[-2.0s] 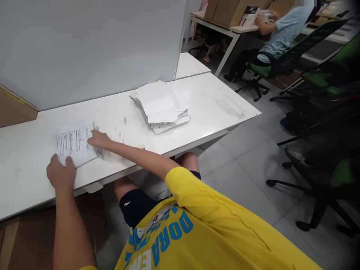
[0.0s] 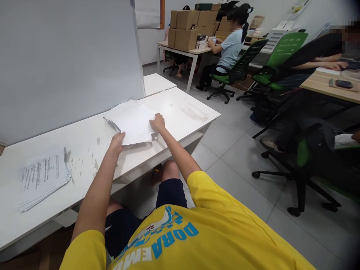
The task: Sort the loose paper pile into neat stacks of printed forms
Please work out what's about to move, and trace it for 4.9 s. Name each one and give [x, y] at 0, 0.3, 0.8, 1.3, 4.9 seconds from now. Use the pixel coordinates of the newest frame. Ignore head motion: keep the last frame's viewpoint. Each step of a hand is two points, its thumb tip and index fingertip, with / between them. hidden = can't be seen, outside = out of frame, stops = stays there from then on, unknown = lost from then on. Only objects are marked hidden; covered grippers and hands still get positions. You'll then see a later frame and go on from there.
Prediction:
bunch of blank white sheets: [133, 123] [132, 126] [136, 130] [144, 149] [146, 203]
left hand: [127, 132]/[126, 132] [127, 134]/[126, 133] [129, 134]/[129, 132] [132, 150]/[131, 146] [141, 204]/[139, 179]
right hand: [151, 121]/[154, 117] [150, 124]/[153, 119] [152, 129]/[155, 126] [157, 128]/[155, 131] [147, 180]/[144, 168]

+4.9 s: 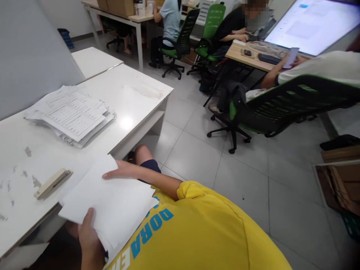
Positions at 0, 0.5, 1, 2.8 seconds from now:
bunch of blank white sheets: [108, 204] [108, 200] [90, 184] [110, 195]
right hand: [104, 181]/[100, 168] [99, 172]/[100, 168] [111, 152]/[108, 158] [129, 176]/[123, 169]

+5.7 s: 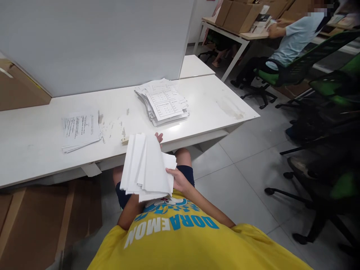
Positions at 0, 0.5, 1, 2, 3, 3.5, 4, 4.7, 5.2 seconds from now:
bunch of blank white sheets: [147, 167] [140, 186] [146, 164] [170, 157] [173, 141] [168, 143] [163, 143] [169, 143] [137, 104]
right hand: [165, 170]/[161, 163] [166, 184]/[159, 173] [168, 169]/[166, 159] [188, 160]/[185, 158] [187, 143]/[187, 141] [182, 143]/[182, 141] [176, 143]/[176, 141] [186, 142]/[187, 141] [158, 130]/[162, 124]

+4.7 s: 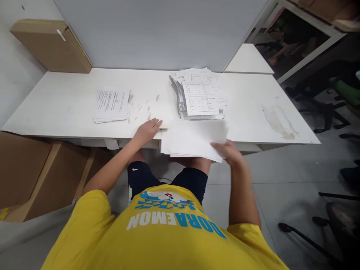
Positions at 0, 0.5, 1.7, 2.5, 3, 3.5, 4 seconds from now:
bunch of blank white sheets: [194, 140] [179, 88] [107, 106] [110, 105] stops
bunch of printed forms: [202, 96] [202, 96] [202, 96] [209, 97] [205, 124] [192, 158] [179, 173]
left hand: [159, 129]/[163, 123] [155, 129]/[150, 113] [136, 96]/[134, 89] [199, 92]/[198, 91] [198, 117]/[197, 113] [173, 120]/[177, 104] [150, 138]/[170, 125]
right hand: [213, 145]/[215, 143] [189, 123]/[195, 118] [227, 96]/[226, 96] unknown

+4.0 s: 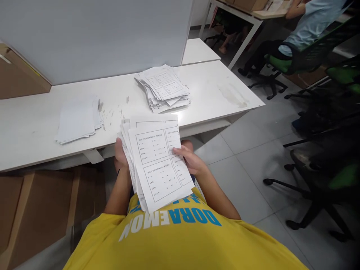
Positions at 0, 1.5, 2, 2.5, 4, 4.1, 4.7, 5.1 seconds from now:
bunch of printed forms: [157, 161] [164, 153] [162, 166] [158, 155] [170, 132] [170, 131] [165, 132] [164, 132]
left hand: [117, 136]/[136, 122] [145, 149]/[141, 134] [145, 163]/[148, 156] [145, 155]/[144, 146] [138, 126]/[137, 117] [140, 129]/[137, 120] [138, 128]/[136, 124] [137, 128]/[141, 121]
right hand: [172, 149]/[165, 146] [182, 124]/[163, 112] unknown

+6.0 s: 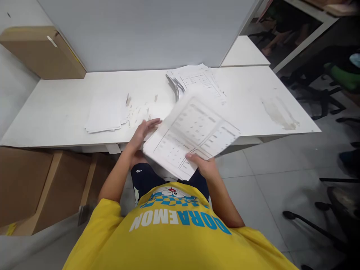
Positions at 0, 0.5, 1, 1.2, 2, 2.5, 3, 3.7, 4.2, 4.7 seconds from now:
bunch of printed forms: [191, 137] [106, 101] [111, 108] stops
bunch of printed forms: [198, 80] [198, 80] [198, 80] [198, 80] [200, 80] [202, 88] [197, 101] [216, 93] [202, 120] [184, 146]
left hand: [149, 122]/[158, 116] [98, 102]/[95, 100] [94, 108]/[91, 111] [92, 115]/[89, 115] [86, 128]/[83, 119] [193, 120]/[195, 118] [195, 116]/[195, 113] [201, 113]/[198, 105] [191, 112]/[189, 108] [165, 117]/[177, 114]
right hand: [187, 154]/[189, 142] [164, 134]/[159, 124] [201, 139]/[197, 133] [204, 124]/[200, 120] [202, 90]/[198, 93] [207, 104]/[203, 108] [219, 98]/[220, 95] [224, 112]/[225, 102] unknown

